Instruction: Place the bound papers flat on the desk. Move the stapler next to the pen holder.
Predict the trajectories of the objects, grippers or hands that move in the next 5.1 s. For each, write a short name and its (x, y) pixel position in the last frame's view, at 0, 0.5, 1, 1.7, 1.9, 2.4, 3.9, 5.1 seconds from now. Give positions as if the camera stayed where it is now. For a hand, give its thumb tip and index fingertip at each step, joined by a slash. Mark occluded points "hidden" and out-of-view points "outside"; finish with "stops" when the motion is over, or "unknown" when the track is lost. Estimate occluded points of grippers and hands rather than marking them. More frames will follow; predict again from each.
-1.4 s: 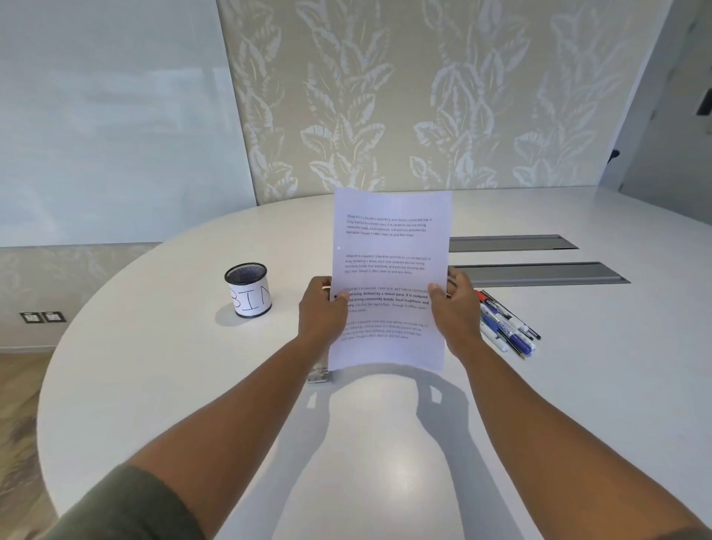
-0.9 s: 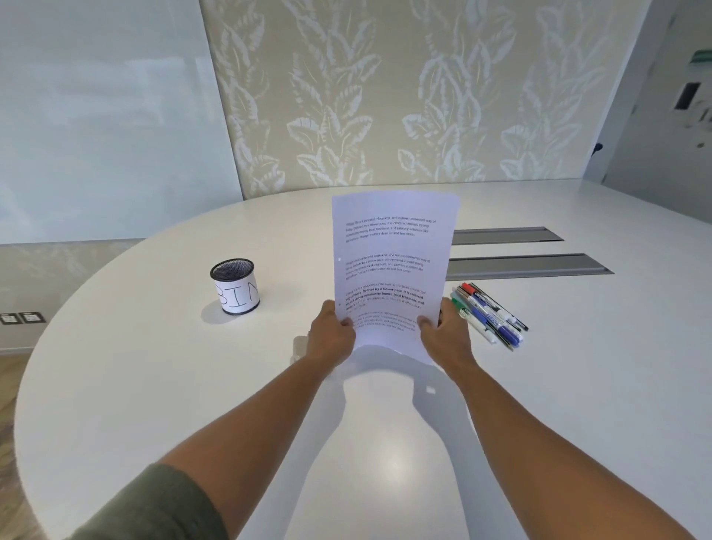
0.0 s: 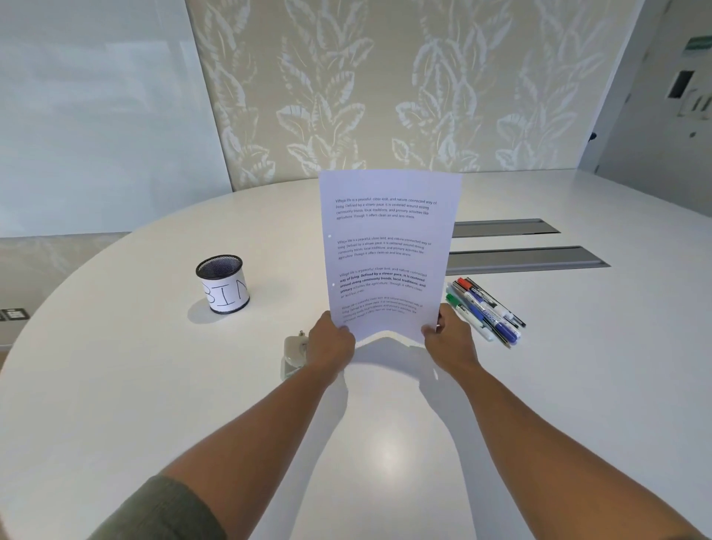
printed white papers: (387, 256) (361, 225) (341, 239) (333, 271) stops
silver metal stapler: (295, 355) (295, 355) (295, 355) (295, 355) (295, 355) (295, 355) (298, 359) (182, 375)
left hand: (338, 328)/(342, 318) (319, 284)/(322, 278) (303, 281)/(311, 272) (297, 295)/(304, 294) (298, 299)/(303, 300) (291, 299)/(287, 309) (292, 353)/(288, 361) (176, 360)/(174, 375)
right hand: (429, 329)/(427, 319) (404, 285)/(405, 273) (386, 278)/(379, 274) (380, 296)/(385, 286) (383, 299)/(387, 287) (378, 294)/(385, 295) (344, 354)/(348, 346) (344, 356)/(347, 352)

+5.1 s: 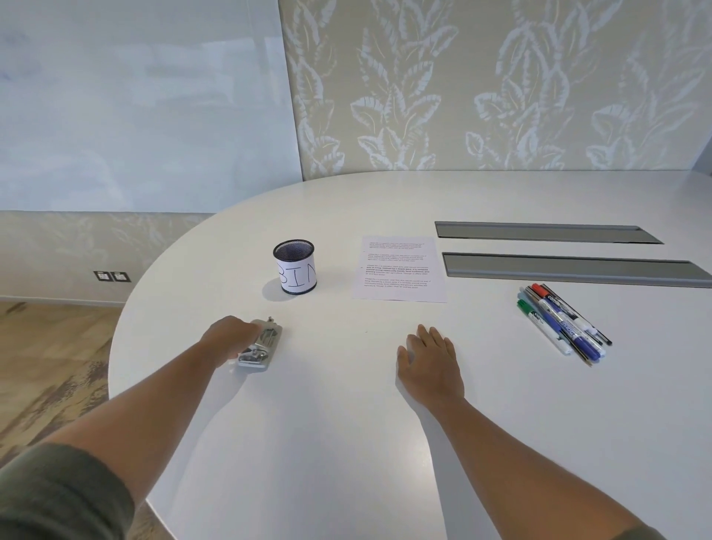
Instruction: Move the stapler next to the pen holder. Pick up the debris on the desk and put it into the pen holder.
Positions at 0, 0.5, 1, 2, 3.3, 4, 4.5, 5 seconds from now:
left hand: (253, 331)/(250, 344) (252, 330)/(239, 348) (330, 340)/(324, 340) (350, 348)/(352, 351) (345, 352)/(352, 360) (339, 348)/(349, 355) (332, 310)/(319, 321) (293, 245)/(283, 257)
right hand: (406, 349)/(408, 346) (405, 347)/(408, 344) (397, 339)/(401, 327) (391, 329)/(395, 320) (373, 331)/(368, 335) (373, 333)/(371, 327) (360, 304)/(359, 302) (316, 246)/(314, 247)

